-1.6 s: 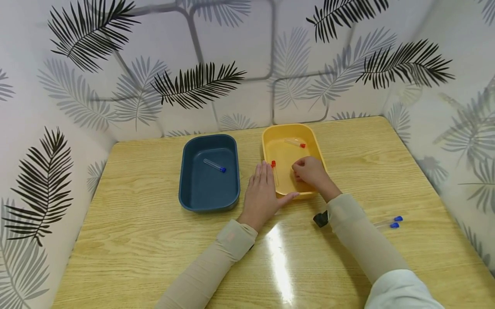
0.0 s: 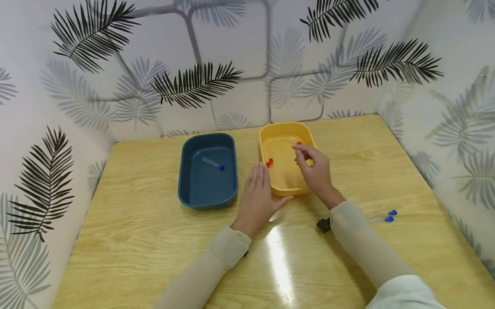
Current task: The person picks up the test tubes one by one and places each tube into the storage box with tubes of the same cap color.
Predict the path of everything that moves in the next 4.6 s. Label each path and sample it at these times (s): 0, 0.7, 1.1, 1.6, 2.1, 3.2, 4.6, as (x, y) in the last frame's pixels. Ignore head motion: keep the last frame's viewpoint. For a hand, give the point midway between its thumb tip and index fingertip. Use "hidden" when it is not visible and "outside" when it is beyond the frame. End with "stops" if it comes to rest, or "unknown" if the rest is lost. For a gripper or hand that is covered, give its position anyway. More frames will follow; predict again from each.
left hand: (277, 180) (218, 192) (196, 188) stops
right hand: (292, 150) (346, 172) (371, 194) (371, 209) (367, 212) (364, 213) (358, 185)

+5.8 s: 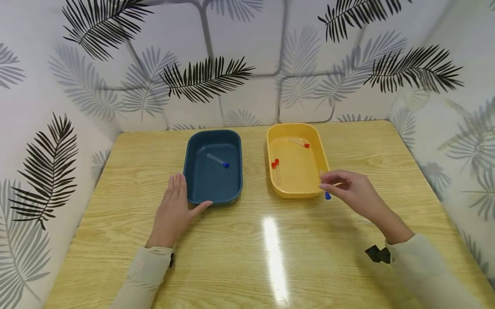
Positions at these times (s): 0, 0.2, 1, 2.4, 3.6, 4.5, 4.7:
clear test tube with blue cap: (325, 186) (313, 183) (270, 178) (228, 163) (210, 168) stops
right hand: (317, 181) (305, 179) (266, 175) (228, 160) (213, 166) stops

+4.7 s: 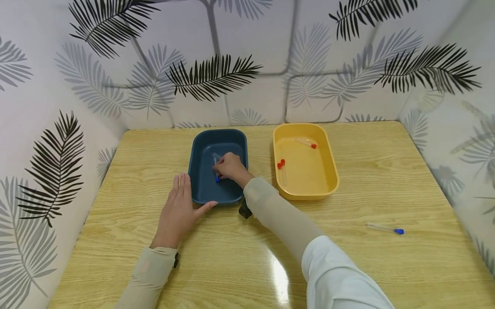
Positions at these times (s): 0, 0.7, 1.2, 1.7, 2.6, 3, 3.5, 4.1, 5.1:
clear test tube with blue cap: (217, 170) (216, 170) (202, 173) stops
right hand: (218, 168) (218, 168) (218, 168) (219, 167) (218, 176) (248, 199) (303, 211) (369, 216) (376, 225)

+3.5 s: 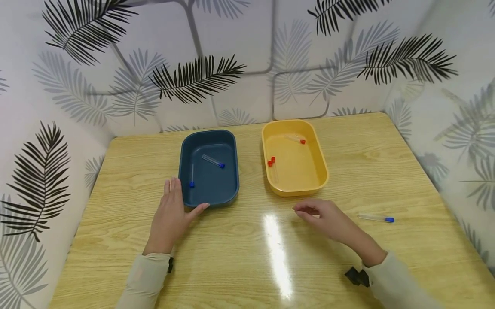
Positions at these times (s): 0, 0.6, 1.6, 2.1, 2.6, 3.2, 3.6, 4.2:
clear test tube with blue cap: (377, 218) (377, 218) (376, 219) (366, 216) (364, 216) (373, 205) (375, 188) (341, 168)
right hand: (293, 207) (358, 208) (365, 215) (357, 214) (356, 213) (363, 204) (362, 183) (332, 167)

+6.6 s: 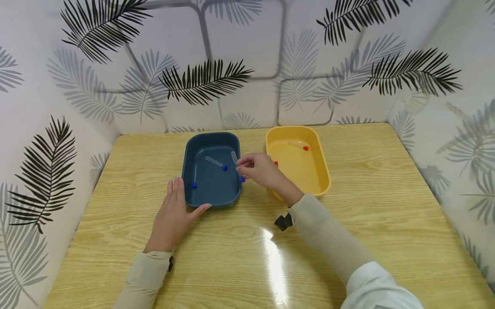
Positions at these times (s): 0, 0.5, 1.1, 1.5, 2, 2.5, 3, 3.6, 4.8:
clear test tube with blue cap: (238, 167) (234, 168) (231, 167) (229, 168) (221, 171) (220, 174) (219, 175) (219, 175) (202, 181)
right hand: (239, 166) (235, 168) (233, 167) (231, 169) (228, 171) (222, 169) (222, 169) (222, 168) (219, 172)

